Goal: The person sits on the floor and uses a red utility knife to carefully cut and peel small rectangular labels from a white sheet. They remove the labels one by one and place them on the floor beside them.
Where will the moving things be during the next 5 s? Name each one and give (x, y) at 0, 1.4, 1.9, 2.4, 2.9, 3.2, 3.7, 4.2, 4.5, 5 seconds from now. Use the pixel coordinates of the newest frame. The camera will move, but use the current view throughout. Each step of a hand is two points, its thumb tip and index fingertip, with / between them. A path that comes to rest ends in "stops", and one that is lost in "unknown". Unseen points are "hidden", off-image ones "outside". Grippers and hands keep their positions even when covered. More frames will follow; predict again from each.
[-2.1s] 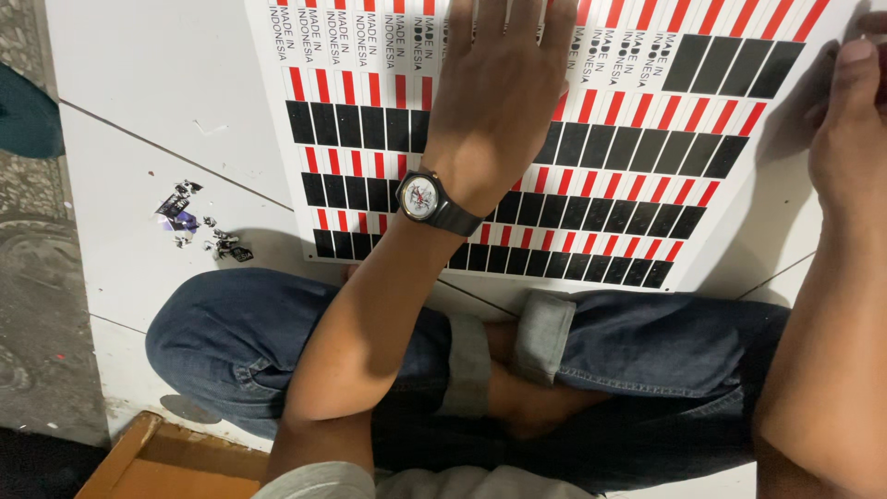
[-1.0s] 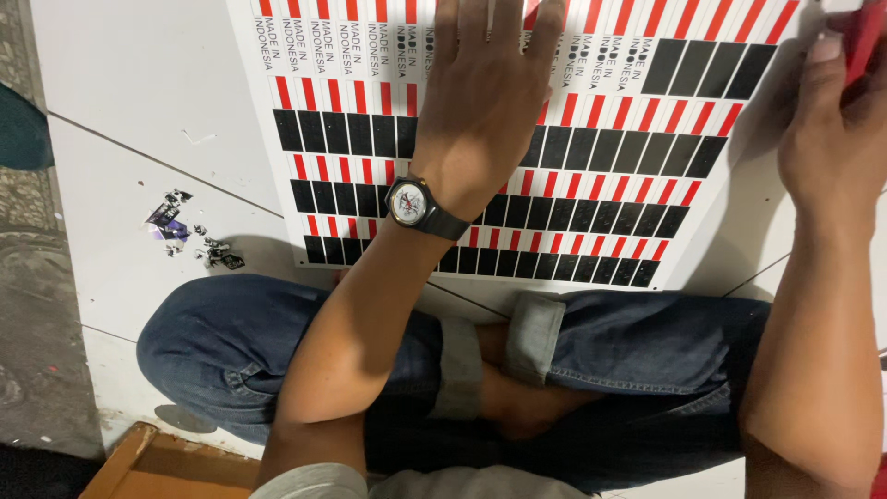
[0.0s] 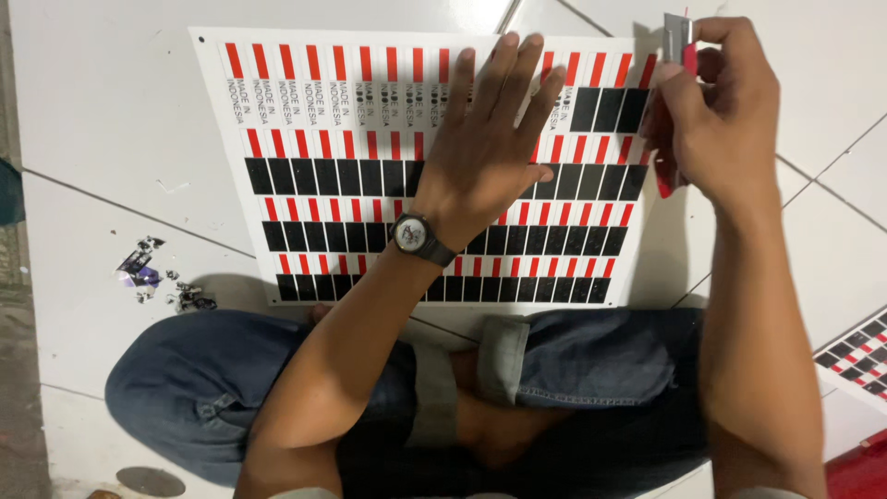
red utility knife: (674, 100) (639, 139) (637, 142) (637, 140) (639, 140) (639, 138) (653, 86) (646, 81) stops
left hand: (549, 177)/(562, 64) (572, 130)/(586, 55) (578, 130)/(596, 53) (579, 131)/(597, 52) (577, 126)/(599, 53) (578, 130)/(597, 53) (578, 133)/(600, 48) (563, 80)/(596, 47) (580, 102)/(596, 48) (583, 106)/(598, 46)
right hand: (675, 70)/(682, 53) (631, 75)/(628, 93) (627, 73)/(626, 88) (627, 71)/(625, 92) (628, 73)/(628, 92) (626, 72)/(625, 91) (640, 61)/(648, 75) (627, 55)/(636, 64) stops

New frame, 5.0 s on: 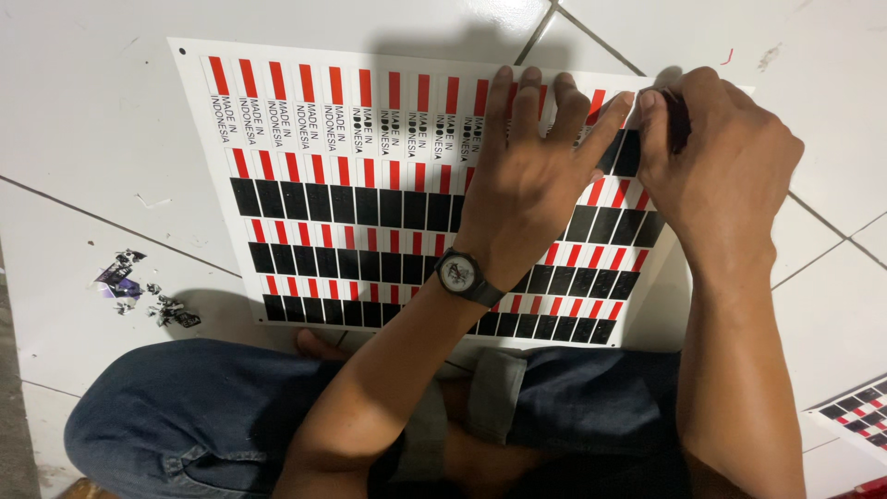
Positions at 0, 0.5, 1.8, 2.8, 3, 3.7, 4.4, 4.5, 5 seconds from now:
left hand: (603, 147)/(627, 89) (600, 129)/(623, 88) (582, 119)/(622, 86) (576, 110)/(616, 73) (586, 110)/(617, 72) (592, 118)/(621, 82) (601, 117)/(627, 87) (602, 119)/(627, 88) (604, 143)/(628, 88)
right hand: (657, 97)/(663, 98) (649, 94)/(672, 110) (653, 86)/(667, 97) (640, 88)/(662, 104) (640, 87)/(658, 96) (677, 104)/(693, 93) (669, 101)/(685, 97) (666, 101)/(684, 98) (661, 107)/(679, 104)

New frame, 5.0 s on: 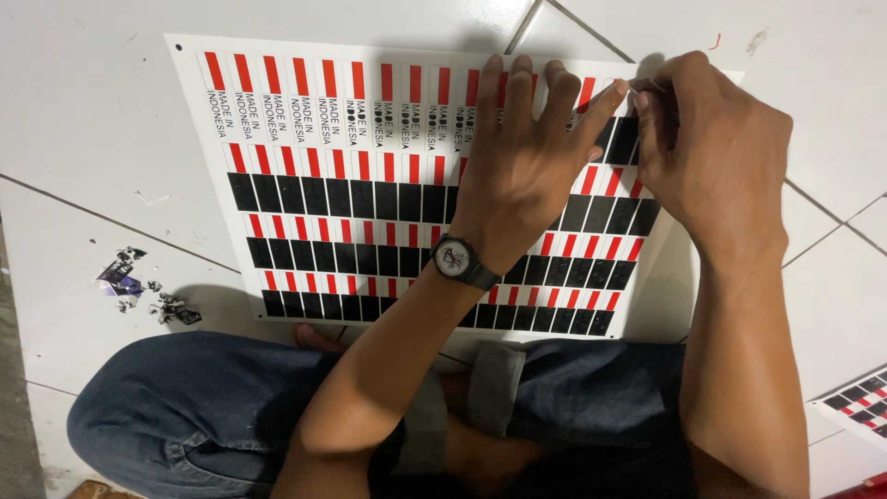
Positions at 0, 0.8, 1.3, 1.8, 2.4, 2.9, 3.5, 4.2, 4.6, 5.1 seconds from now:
red utility knife: (664, 108) (659, 114) (665, 111) (674, 113) (658, 143) (680, 173) stops
left hand: (596, 133)/(617, 76) (591, 112)/(596, 89) (612, 66)/(627, 60) (592, 81)/(623, 91) (549, 85)/(601, 95) (621, 113)/(636, 114) (551, 79)/(560, 97) (553, 84)/(572, 104) (567, 97)/(581, 109) (571, 105)/(586, 112)
right hand: (652, 96)/(669, 93) (645, 107)/(654, 98) (644, 110)/(660, 106) (654, 110)/(658, 102) (653, 151)/(650, 132) (639, 161)/(638, 134) (635, 158)/(635, 135) (635, 154)/(638, 131) stops

